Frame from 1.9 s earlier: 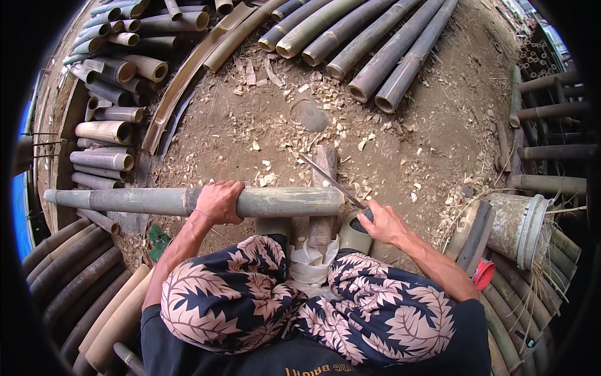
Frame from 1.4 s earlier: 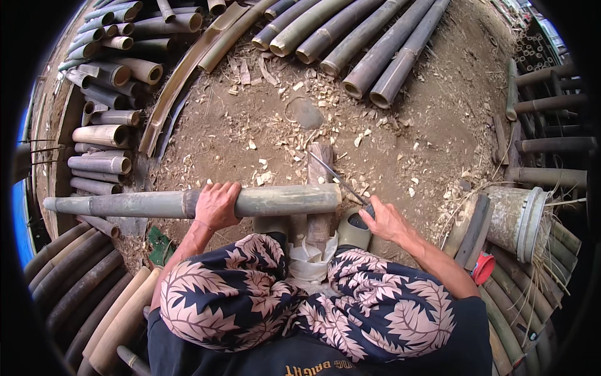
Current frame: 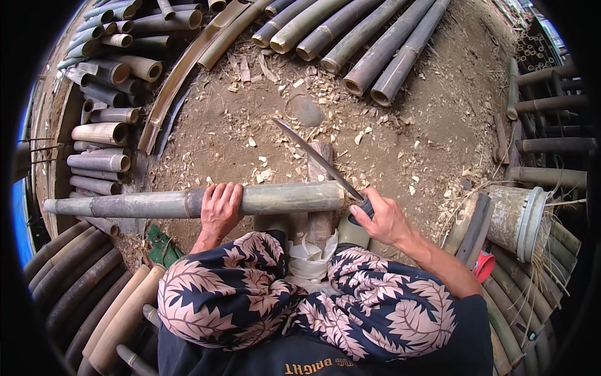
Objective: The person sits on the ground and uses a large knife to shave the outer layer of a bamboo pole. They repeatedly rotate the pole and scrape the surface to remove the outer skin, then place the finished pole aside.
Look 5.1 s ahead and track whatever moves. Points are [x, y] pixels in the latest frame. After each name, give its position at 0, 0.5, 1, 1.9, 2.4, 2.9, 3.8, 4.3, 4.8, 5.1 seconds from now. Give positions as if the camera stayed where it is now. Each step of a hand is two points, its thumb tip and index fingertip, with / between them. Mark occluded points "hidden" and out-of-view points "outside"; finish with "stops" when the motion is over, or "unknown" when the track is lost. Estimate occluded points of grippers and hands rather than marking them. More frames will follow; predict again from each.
large knife with dark handle: [331, 171] [350, 180] [330, 181] [314, 155] [346, 191] [345, 183] [335, 175] [356, 196] [341, 183] [347, 183]
left hand: [239, 205]/[240, 186] [238, 214]/[240, 185] [229, 217]/[227, 186] [231, 213]/[230, 188] [234, 207]/[232, 182] [234, 209]/[232, 185] [243, 214]/[238, 187] [244, 209]/[240, 183] [243, 211]/[239, 187] [246, 207]/[242, 184]
right hand: [354, 212]/[363, 198] [368, 211]/[377, 201] [354, 217]/[362, 201] [349, 217]/[357, 200] [356, 216]/[364, 202] [358, 213]/[368, 207] [360, 220]/[369, 203] [366, 215]/[375, 204] [360, 215]/[370, 206] [364, 207]/[375, 201]

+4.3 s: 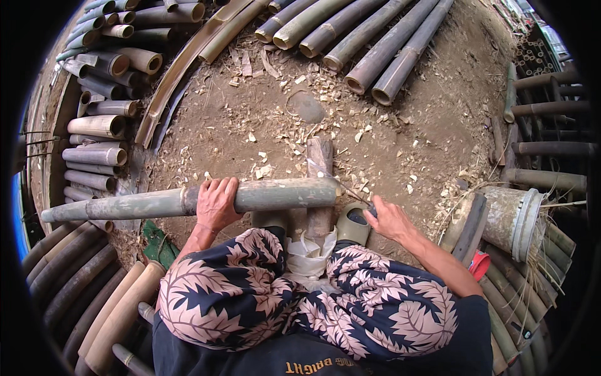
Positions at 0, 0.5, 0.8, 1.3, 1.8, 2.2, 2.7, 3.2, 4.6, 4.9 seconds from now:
long grey-green bamboo pole: [190, 201] [187, 205] [188, 202] [190, 206] [190, 206] [189, 207] [191, 203] [186, 207] [319, 188] [341, 182]
large knife with dark handle: [351, 193] [335, 180] [342, 180] [322, 164] [338, 170] [344, 172] [343, 183] [330, 193] [388, 176] [381, 172]
left hand: [239, 209]/[234, 183] [238, 211]/[233, 187] [241, 207]/[236, 184] [237, 215]/[234, 187] [240, 213]/[238, 185] [241, 213]/[238, 187] [240, 208]/[240, 185] [145, 224]/[135, 195] [246, 216]/[247, 180] [261, 217]/[265, 183]
right hand: [361, 211]/[370, 201] [355, 211]/[365, 202] [359, 204]/[370, 197] [354, 215]/[363, 200] [356, 215]/[365, 200] [358, 212]/[365, 197] [365, 210]/[373, 199] [354, 228]/[363, 214] [388, 202]/[391, 210] [389, 199]/[394, 207]

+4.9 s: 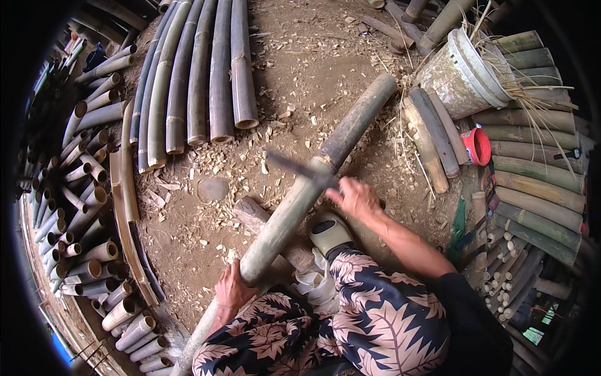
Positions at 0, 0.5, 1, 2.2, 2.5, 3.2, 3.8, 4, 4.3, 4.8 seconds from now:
long grey-green bamboo pole: [294, 209] [307, 189] [310, 187] [313, 181] [313, 181] [318, 183] [318, 180] stops
large knife with dark handle: [310, 175] [311, 186] [332, 133] [335, 130] [336, 123] [319, 174] [324, 159] [322, 159] [321, 164] [341, 121]
left hand: [259, 286]/[240, 260] [271, 283]/[256, 256] [278, 281]/[260, 249] [281, 278]/[271, 250] [282, 286]/[256, 253] [279, 287]/[269, 254] [285, 278]/[262, 246] [286, 279]/[265, 246] [286, 278]/[270, 248] [288, 282]/[261, 249]
right hand: [334, 190]/[349, 188] [337, 188]/[352, 182] [343, 161]/[358, 167] [347, 160]/[363, 165] [348, 154]/[363, 160] [350, 164]/[365, 167] [348, 159]/[362, 160] [345, 174]/[358, 169] [354, 152]/[369, 159] [354, 146]/[368, 155]

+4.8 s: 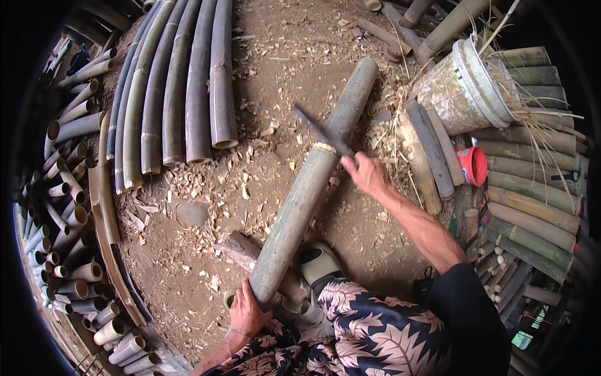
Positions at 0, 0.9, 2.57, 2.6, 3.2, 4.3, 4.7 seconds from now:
long grey-green bamboo pole: [302, 199] [305, 194] [282, 159] [286, 158] [295, 158] [290, 156] [288, 157]
large knife with dark handle: [328, 137] [307, 176] [325, 122] [317, 126] [281, 155] [277, 179] [292, 129]
left hand: [273, 308]/[244, 277] [269, 312]/[254, 279] [269, 301]/[241, 283] [273, 300]/[244, 281] [281, 307]/[254, 284] [273, 314]/[256, 288] [267, 314]/[262, 289]
right hand: [342, 167]/[356, 175] [335, 181]/[349, 177] [332, 154]/[336, 159] [328, 161]/[334, 163] [310, 178]/[327, 176] [304, 175]/[324, 172] [306, 167]/[327, 169]

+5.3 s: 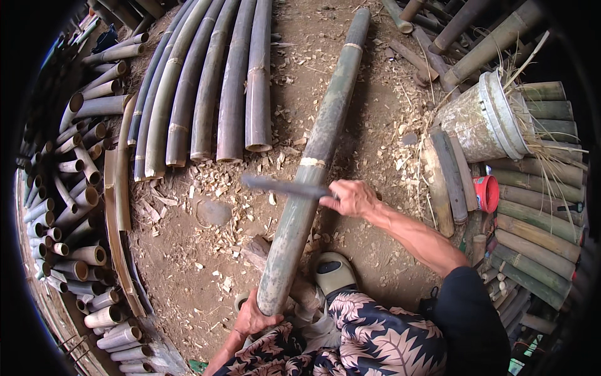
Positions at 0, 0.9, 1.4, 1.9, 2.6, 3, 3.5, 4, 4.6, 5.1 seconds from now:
long grey-green bamboo pole: [312, 166] [316, 165] [312, 161] [305, 159] [302, 158] [297, 158] [288, 152] [283, 152] [293, 149] [307, 164]
large knife with dark handle: [296, 189] [299, 198] [291, 196] [304, 139] [287, 185] [303, 125] [292, 130] [269, 171] [354, 168] [286, 208]
left hand: [283, 318]/[263, 288] [288, 318]/[260, 289] [282, 320]/[268, 288] [273, 315]/[262, 286] [277, 315]/[266, 289] [268, 312]/[265, 288] [273, 305]/[244, 277] [267, 311]/[243, 275] [256, 343]/[229, 331] [294, 299]/[261, 276]
right hand: [326, 197]/[341, 190] [330, 190]/[347, 188] [326, 189]/[344, 187] [324, 174]/[340, 178] [319, 185]/[335, 182] [314, 165]/[332, 172] [306, 165]/[322, 170] [299, 167]/[315, 165] [366, 195]/[370, 203] [310, 232]/[328, 219]

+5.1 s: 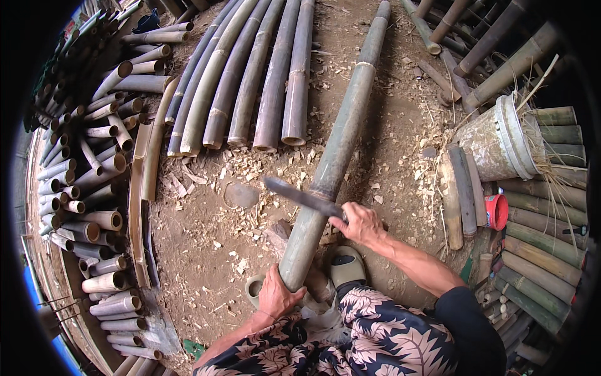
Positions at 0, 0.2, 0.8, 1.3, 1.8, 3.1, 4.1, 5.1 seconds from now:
large knife with dark handle: [310, 200] [298, 205] [310, 209] [299, 256] [329, 167] [294, 230] [315, 186] [310, 196]
left hand: [304, 289]/[276, 264] [302, 293]/[274, 269] [308, 294]/[284, 273] [304, 295]/[286, 271] [305, 303]/[279, 279] stops
right hand: [330, 224]/[347, 216] [331, 217]/[348, 214] [338, 219]/[356, 218] [326, 249]/[344, 233] [338, 201]/[354, 207] [326, 234]/[341, 224] [336, 209]/[354, 207] [331, 221]/[348, 218]

